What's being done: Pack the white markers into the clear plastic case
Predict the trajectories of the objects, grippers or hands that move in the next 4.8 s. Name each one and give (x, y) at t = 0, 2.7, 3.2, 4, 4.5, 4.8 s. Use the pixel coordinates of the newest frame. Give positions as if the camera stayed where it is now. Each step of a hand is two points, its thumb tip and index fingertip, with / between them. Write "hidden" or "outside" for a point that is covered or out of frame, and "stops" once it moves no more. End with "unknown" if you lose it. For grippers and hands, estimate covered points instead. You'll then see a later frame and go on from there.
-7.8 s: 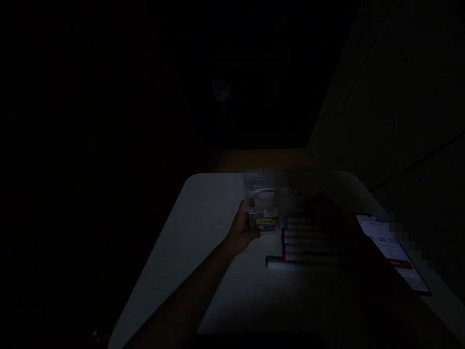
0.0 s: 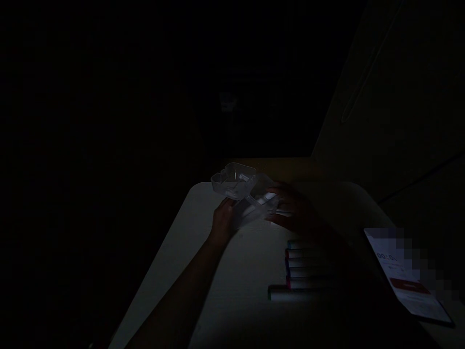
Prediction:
white marker with blue cap: (257, 205) (264, 196) (266, 198) stops

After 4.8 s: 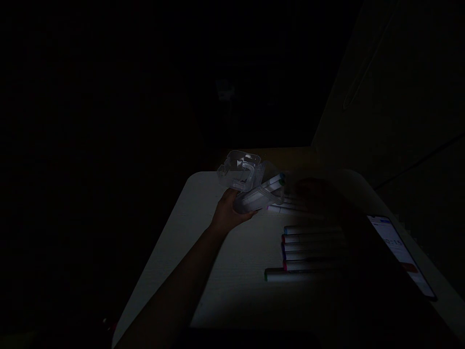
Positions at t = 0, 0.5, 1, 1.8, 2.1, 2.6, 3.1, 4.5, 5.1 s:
white marker with orange cap: (288, 203) (288, 203) (285, 208) (282, 214) (281, 215) (281, 216) (280, 218) stops
white marker with pink cap: (291, 211) (291, 211) (291, 215) (291, 222) (291, 222) (291, 222) (292, 224) stops
right hand: (296, 190)/(292, 191) (288, 204)/(286, 199) (285, 202)/(286, 204) (287, 203)/(288, 199) (277, 205)/(279, 199) (303, 185)/(295, 174) (278, 211)/(276, 210) unknown

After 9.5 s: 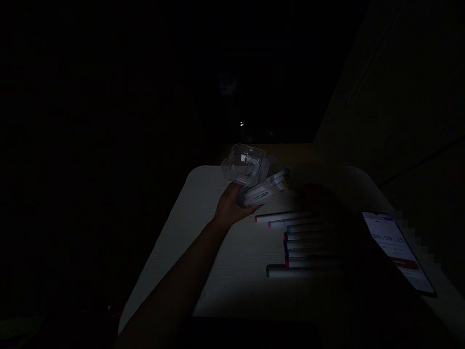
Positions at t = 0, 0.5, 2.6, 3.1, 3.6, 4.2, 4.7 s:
white marker: hidden (301, 194) hidden hidden (286, 191) (270, 197) (269, 197)

